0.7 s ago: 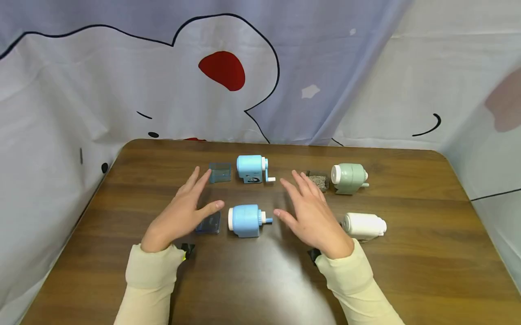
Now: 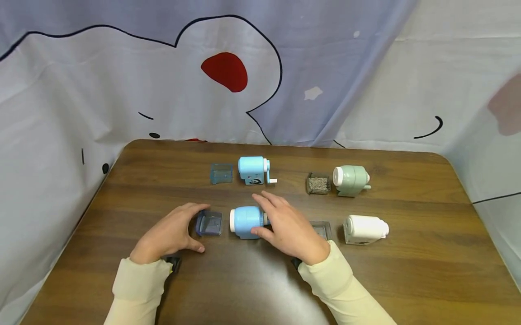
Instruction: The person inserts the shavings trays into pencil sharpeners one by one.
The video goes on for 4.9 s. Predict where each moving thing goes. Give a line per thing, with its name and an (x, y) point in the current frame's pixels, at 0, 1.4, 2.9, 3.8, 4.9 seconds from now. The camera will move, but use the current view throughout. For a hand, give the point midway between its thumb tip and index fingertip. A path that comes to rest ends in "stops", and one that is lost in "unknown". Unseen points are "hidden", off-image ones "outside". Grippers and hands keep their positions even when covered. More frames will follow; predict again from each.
dark blue transparent shavings tray: (209, 223) (222, 224) hidden hidden hidden
left hand: (207, 226) (222, 224) (239, 226) (243, 225) (256, 210)
right hand: (250, 211) (249, 216) (248, 217) (248, 217) (305, 210)

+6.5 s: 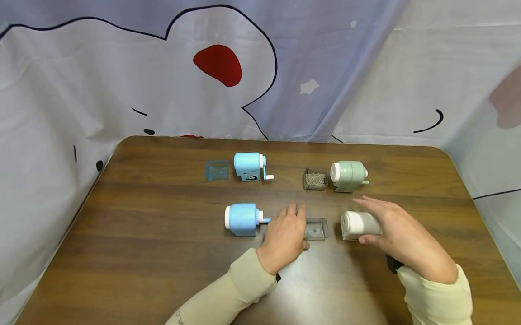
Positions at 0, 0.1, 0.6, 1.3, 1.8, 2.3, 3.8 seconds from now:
clear grey shavings tray: (315, 229) (315, 229) (315, 228) (320, 226) (326, 227) (333, 227) (339, 227)
left hand: (303, 224) (303, 224) (302, 231) (307, 230) (312, 231) (320, 232) (331, 230)

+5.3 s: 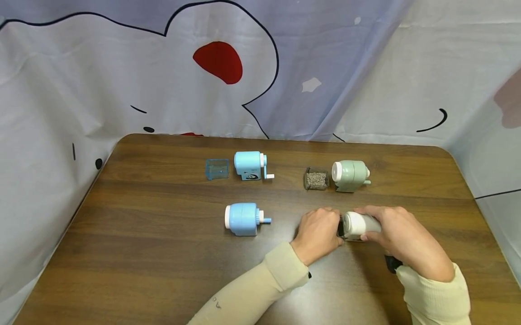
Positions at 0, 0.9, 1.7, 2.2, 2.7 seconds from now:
left hand: (335, 231) (338, 231) (342, 231) (339, 221) (251, 151)
right hand: (352, 223) (352, 223) (352, 223) (350, 210) (312, 158)

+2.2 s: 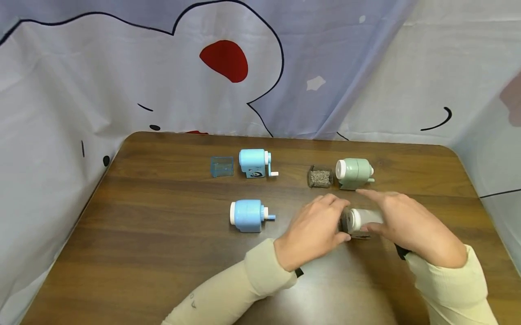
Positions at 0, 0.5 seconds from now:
left hand: (343, 218) (256, 149)
right hand: (353, 208) (316, 156)

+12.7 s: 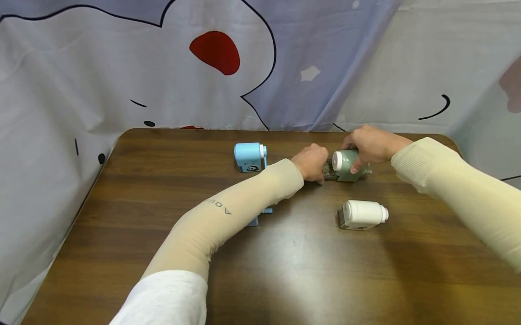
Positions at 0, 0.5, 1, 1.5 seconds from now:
left hand: (317, 176) (323, 176) (328, 175) (330, 173)

